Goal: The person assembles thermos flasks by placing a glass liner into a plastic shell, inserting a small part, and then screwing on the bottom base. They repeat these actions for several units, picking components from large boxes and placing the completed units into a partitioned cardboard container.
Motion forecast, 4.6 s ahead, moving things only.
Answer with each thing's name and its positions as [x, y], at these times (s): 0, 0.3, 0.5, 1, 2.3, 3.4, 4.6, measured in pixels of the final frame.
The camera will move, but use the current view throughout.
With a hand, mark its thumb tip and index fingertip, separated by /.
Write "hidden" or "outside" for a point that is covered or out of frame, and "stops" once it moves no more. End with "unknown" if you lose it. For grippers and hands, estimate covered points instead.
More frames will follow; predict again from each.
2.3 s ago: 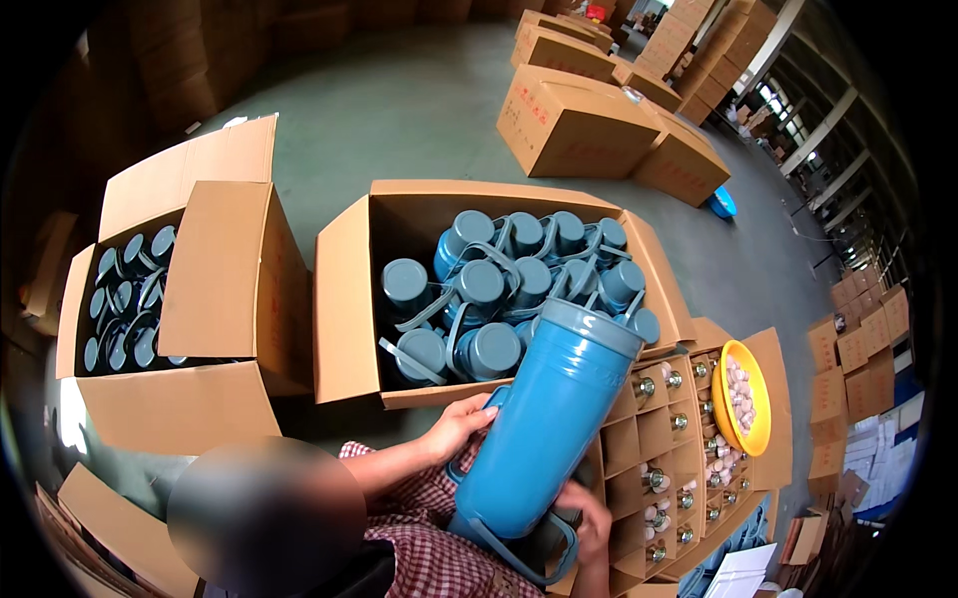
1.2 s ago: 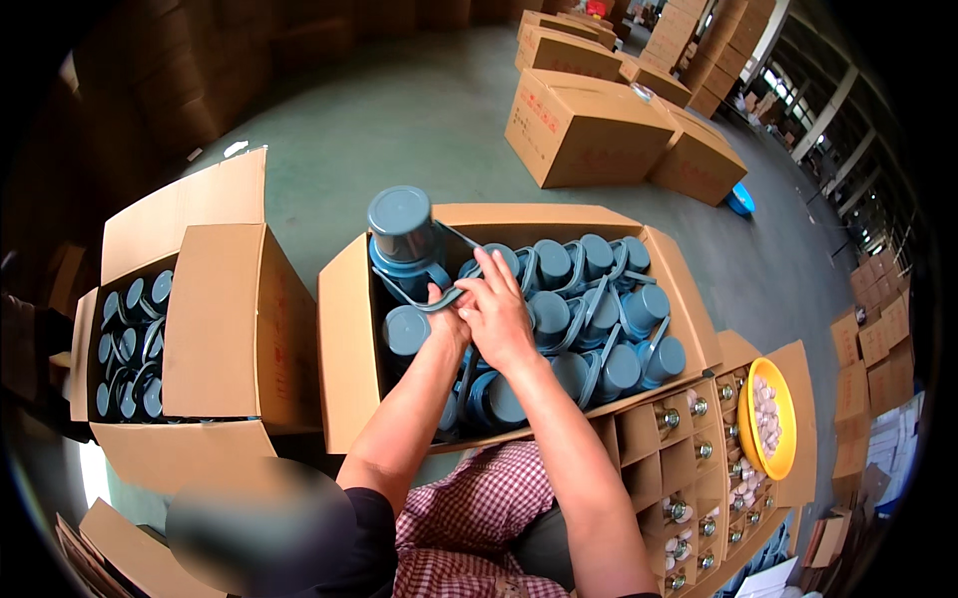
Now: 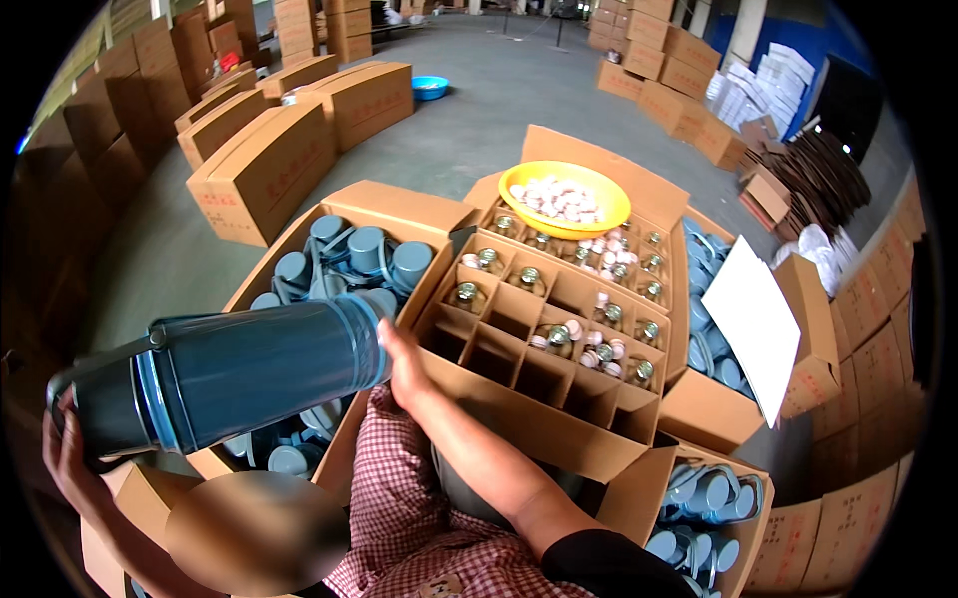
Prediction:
blue thermos flask: [232, 377] [463, 384] [465, 429] [453, 428] [427, 379] [417, 356] [444, 408]
grey round thermos base: [374, 336] [524, 262] [470, 327] [441, 341] [430, 290] [415, 278] [304, 321]
silver glass liner: [467, 296] [467, 296] [467, 296] [467, 296] [467, 296] [470, 305] [425, 278]
left hand: [62, 404]/[66, 383] [350, 506]/[369, 510] [433, 563]/[442, 547] [282, 345]/[366, 283] [442, 318]/[424, 304] [403, 308]/[415, 285] [337, 305]/[375, 312]
right hand: [380, 322]/[367, 314] [481, 250]/[504, 251] [427, 329]/[442, 330] [505, 332]/[446, 293] [517, 316]/[523, 299] [473, 317]/[464, 296] [479, 261]/[431, 235]

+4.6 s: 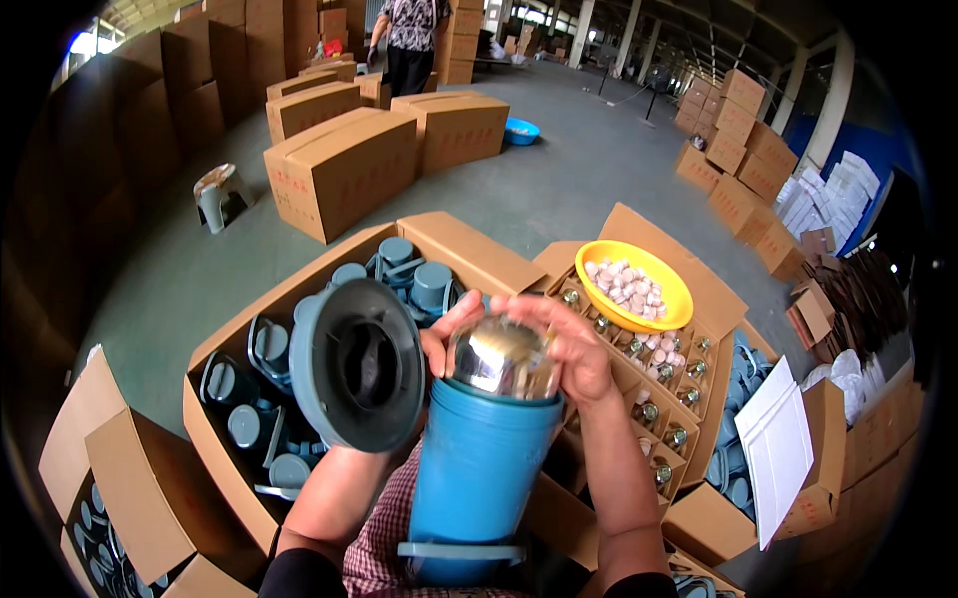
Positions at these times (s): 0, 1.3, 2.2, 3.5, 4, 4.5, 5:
blue thermos flask: [476, 478] [475, 469] [475, 486] [480, 474] [495, 494] [511, 512] [484, 513]
grey round thermos base: [359, 365] [491, 387] [496, 409] [496, 406] [509, 425] [570, 442] [533, 442]
left hand: [402, 360]/[437, 374] [456, 457]/[480, 392] [452, 427]/[474, 414] [474, 435]/[481, 421] [464, 422]/[489, 406] [485, 478]/[488, 473] [435, 479]/[452, 480]
right hand: [555, 348]/[508, 304] [580, 410]/[543, 383] [588, 394]/[521, 355] [592, 404]/[502, 372] [559, 401]/[520, 389] [569, 439]/[571, 420] [543, 442]/[521, 420]

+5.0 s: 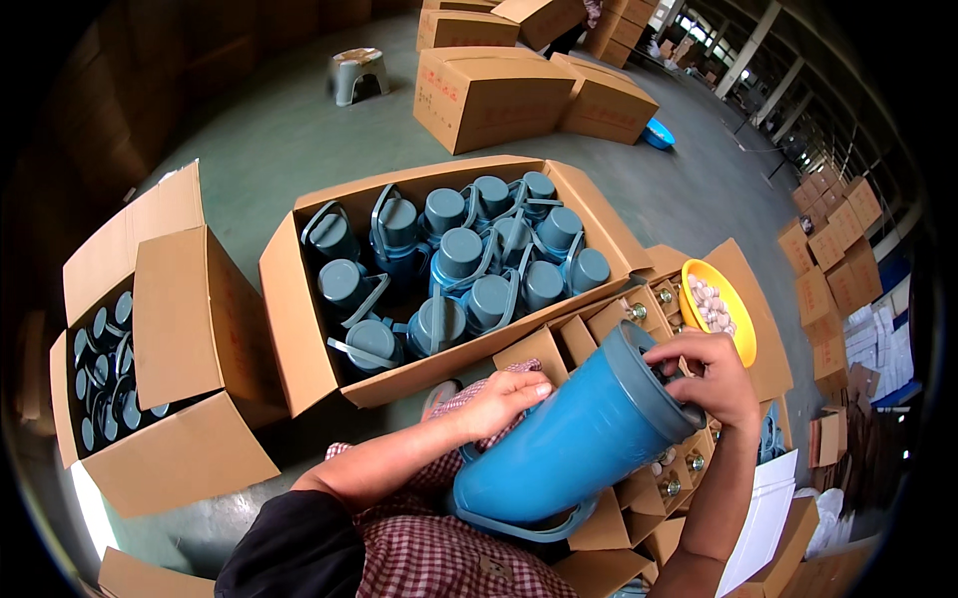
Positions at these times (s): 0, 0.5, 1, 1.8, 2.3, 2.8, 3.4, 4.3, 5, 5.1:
blue thermos flask: [569, 437] [516, 399] [454, 344] [410, 269] [414, 262] stops
blue thermos flask: [397, 233] [397, 233] [397, 233] [397, 233] [395, 247] [490, 182] [543, 404] [581, 383] [574, 372] [574, 372]
grey round thermos base: [656, 380] [558, 295] [406, 225] hidden hidden hidden hidden hidden hidden hidden
grey round thermos base: hidden hidden hidden hidden hidden hidden [607, 335] [652, 328] [645, 296] [650, 272]
left hand: [543, 388]/[549, 397] [473, 374]/[481, 358] [409, 334]/[428, 338] [381, 256]/[378, 251] [400, 225]/[398, 221] [474, 208]/[467, 183] [508, 502]/[522, 493] [657, 353]/[654, 336] [650, 309]/[631, 288] [659, 283]/[637, 271]
right hand: [663, 383]/[655, 357] [643, 388]/[621, 364] [519, 505]/[535, 482] [410, 296]/[415, 289] [410, 308]/[408, 291] [508, 281]/[505, 271] [664, 325]/[630, 316] [648, 379]/[653, 368] [640, 420]/[650, 410] [643, 416]/[659, 406]

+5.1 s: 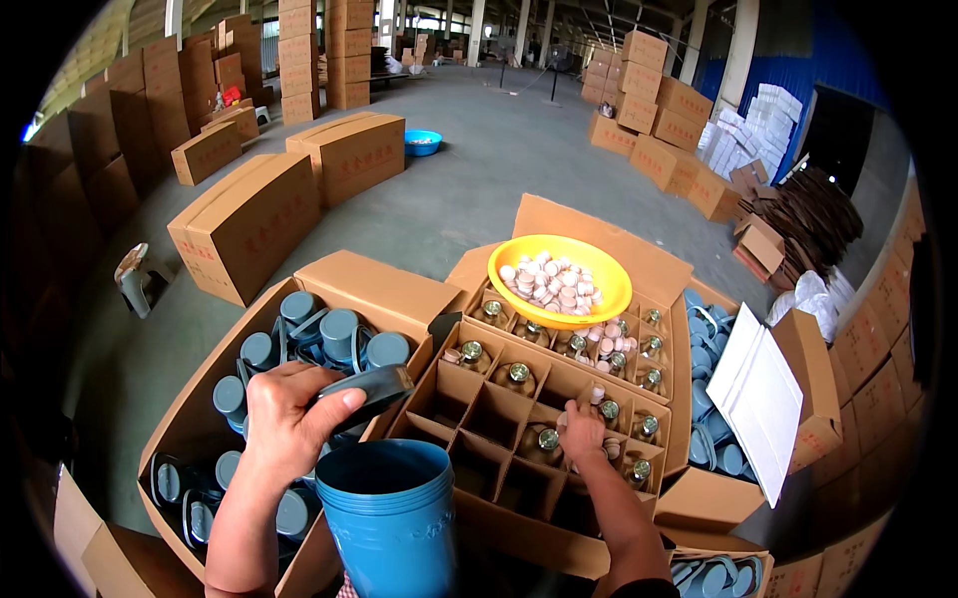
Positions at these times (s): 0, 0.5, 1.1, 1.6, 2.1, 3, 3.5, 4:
blue thermos flask: [389, 523] [389, 523] [389, 523] [389, 523] [389, 523] [401, 543] stops
grey round thermos base: [359, 398] [403, 429] [395, 410] [358, 381] [276, 371] [277, 384] [380, 473] [384, 483]
silver glass liner: [543, 441] [540, 438] [536, 436] [535, 418] [320, 358] [347, 518] hidden hidden
left hand: [371, 411]/[352, 402] [417, 447]/[387, 430] [404, 430]/[401, 399] [339, 388]/[380, 399] [324, 384]/[362, 346] [240, 386]/[262, 364] [352, 523]/[361, 478] [368, 563]/[361, 498]
right hand: [556, 430]/[564, 410] [534, 431]/[546, 429] [535, 451]/[542, 422] [559, 417]/[575, 353] [396, 462]/[330, 425] [412, 498]/[363, 480] [466, 412]/[404, 422] [480, 452]/[430, 458]

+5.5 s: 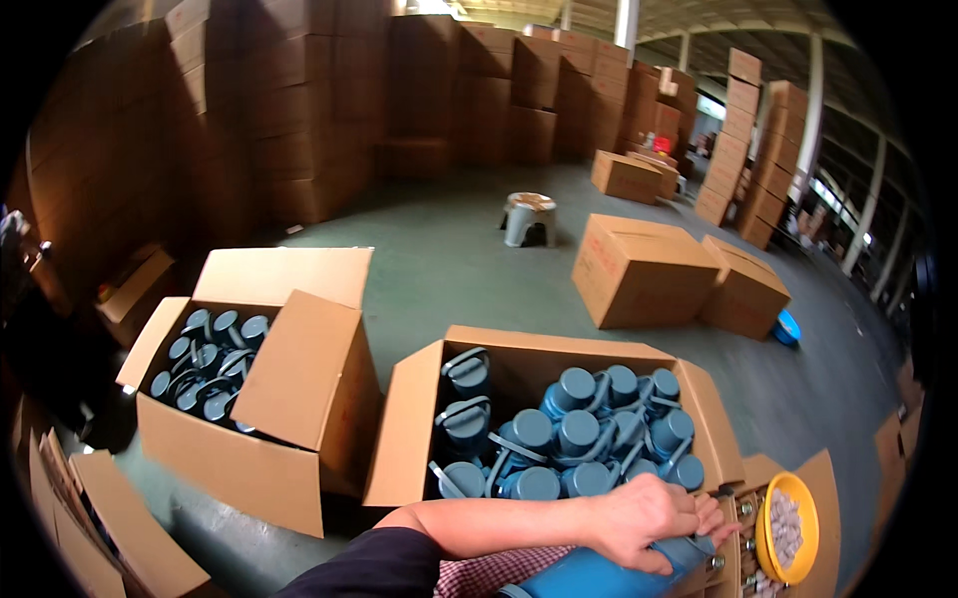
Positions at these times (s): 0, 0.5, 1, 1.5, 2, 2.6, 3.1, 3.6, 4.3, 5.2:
blue thermos flask: [606, 573] [583, 579] outside outside outside outside outside outside outside outside
grey round thermos base: [692, 550] [670, 534] [678, 559] [674, 552] [680, 575] [686, 575] [692, 579] [693, 578] [671, 541] outside
left hand: [659, 570]/[673, 529] [658, 574]/[666, 533] [666, 502]/[672, 529] [672, 488]/[665, 523] [681, 509]/[677, 547] [687, 579]/[688, 571] [687, 568]/[688, 563] [691, 571]/[692, 563] outside/[693, 584] [590, 591]/outside
right hand: [738, 524]/[701, 534] [723, 508]/[685, 530] [729, 543]/[696, 561] [735, 554]/[705, 560] [733, 571]/[703, 585] [740, 580]/[711, 593] [742, 594]/[703, 570] [744, 570]/[714, 575] [726, 561]/[702, 563] outside

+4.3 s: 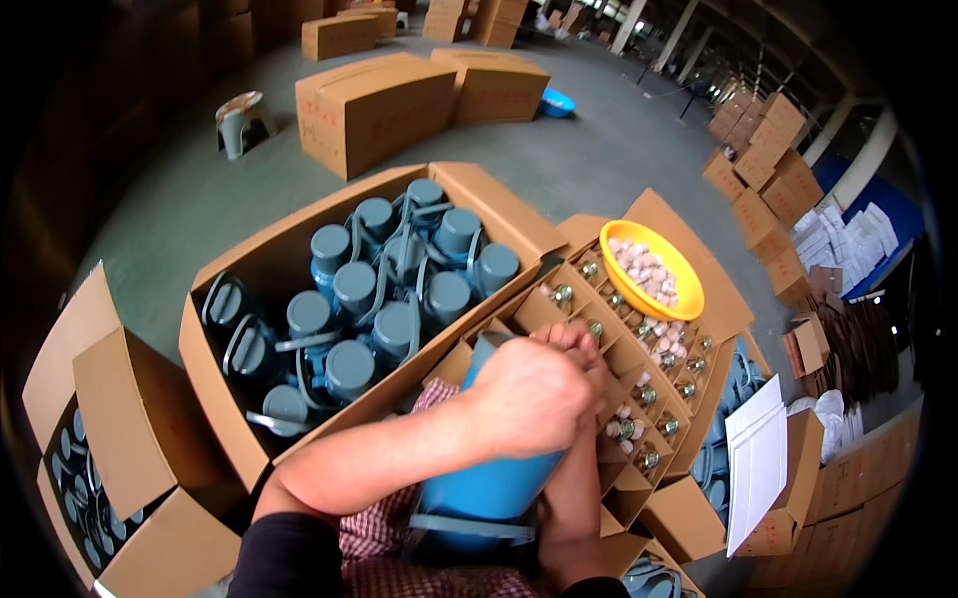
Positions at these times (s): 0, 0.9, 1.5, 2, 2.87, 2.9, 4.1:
blue thermos flask: [486, 471] [520, 498] [408, 431] [309, 306] [283, 279] [283, 279] hidden
blue thermos flask: [331, 251] [331, 251] [331, 251] [330, 250] [328, 247] [326, 249] [525, 383]
grey round thermos base: [501, 351] [595, 427] [393, 311] hidden hidden hidden hidden
left hand: [581, 405]/[561, 388] [465, 443]/[468, 450] [369, 476]/[372, 449] [290, 329]/[306, 322] [340, 242]/[334, 228] [350, 240]/[338, 224] [422, 536]/[443, 529]
right hand: [589, 340]/[562, 353] [592, 428]/[594, 411] [503, 504]/[480, 498] [412, 417]/[405, 391] [399, 438]/[393, 430] [399, 439]/[394, 431] [635, 314]/[590, 284]

